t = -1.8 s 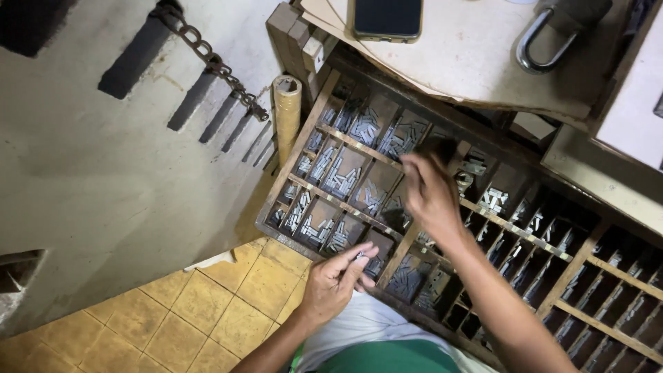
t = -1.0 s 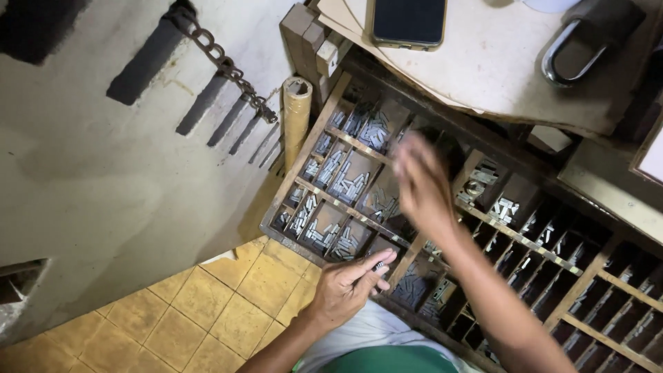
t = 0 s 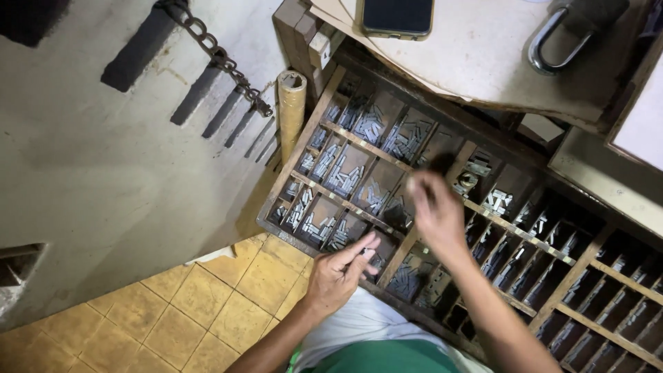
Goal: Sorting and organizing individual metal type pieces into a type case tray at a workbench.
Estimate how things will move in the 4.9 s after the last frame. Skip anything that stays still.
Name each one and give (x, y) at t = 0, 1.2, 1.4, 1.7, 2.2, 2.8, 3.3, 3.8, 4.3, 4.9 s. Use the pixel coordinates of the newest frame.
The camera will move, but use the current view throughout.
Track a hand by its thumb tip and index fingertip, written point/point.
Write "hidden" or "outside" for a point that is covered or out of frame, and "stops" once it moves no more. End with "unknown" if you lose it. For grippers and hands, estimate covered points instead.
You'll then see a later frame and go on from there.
small bunch of metal type pieces: (367, 253) (379, 273) (378, 275) (366, 275) (368, 261) (380, 282) (390, 312) (394, 321) (397, 320) (394, 313)
left hand: (366, 256)/(370, 234) (382, 277)/(389, 257) (382, 279)/(388, 258) (373, 278)/(379, 255) (370, 263)/(374, 238) (385, 286)/(394, 260) (391, 301)/(399, 287) (390, 320)/(404, 294) (404, 318)/(410, 292) (400, 310)/(407, 285)
right hand: (412, 185)/(407, 178) (407, 128)/(416, 134) (405, 132)/(423, 130) (368, 152)/(359, 170) (303, 216)/(283, 204) (340, 201)/(332, 192) (292, 225)/(300, 223) (293, 221)/(295, 240) (305, 233)/(296, 238) (289, 227)/(284, 224)

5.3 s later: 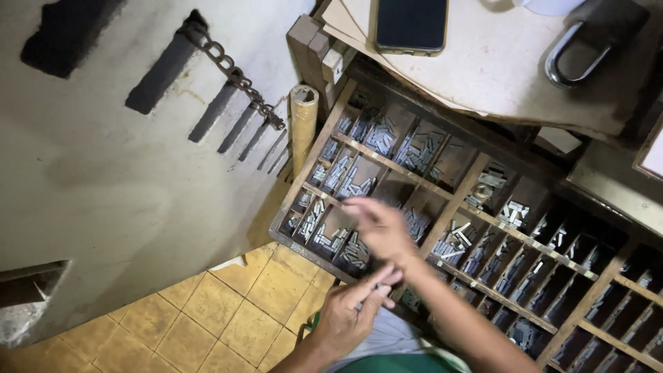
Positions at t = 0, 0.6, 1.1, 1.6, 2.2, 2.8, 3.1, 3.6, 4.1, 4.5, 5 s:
small bunch of metal type pieces: (380, 287) (403, 287) (395, 283) (389, 310) (397, 284) (399, 288) (394, 283) hidden hidden hidden hidden
single metal type piece: (343, 206) (409, 285) hidden hidden hidden hidden hidden hidden hidden hidden hidden
left hand: (384, 292)/(390, 265) (401, 288)/(408, 267) (390, 285)/(400, 264) (394, 308)/(398, 282) (396, 289)/(401, 264) (393, 290)/(403, 265) (391, 287)/(395, 257) (366, 250)/(374, 239) (379, 193)/(389, 178) (409, 119)/(407, 114) (399, 131)/(399, 114)
right hand: (356, 222)/(340, 204) (414, 296)/(407, 280) (402, 286)/(398, 279) (303, 230)/(296, 223) (413, 277)/(402, 265) (402, 296)/(397, 280) (402, 285)/(395, 279) (408, 126)/(413, 123) (440, 130)/(443, 127) (440, 127)/(437, 125) (412, 121)/(409, 117)

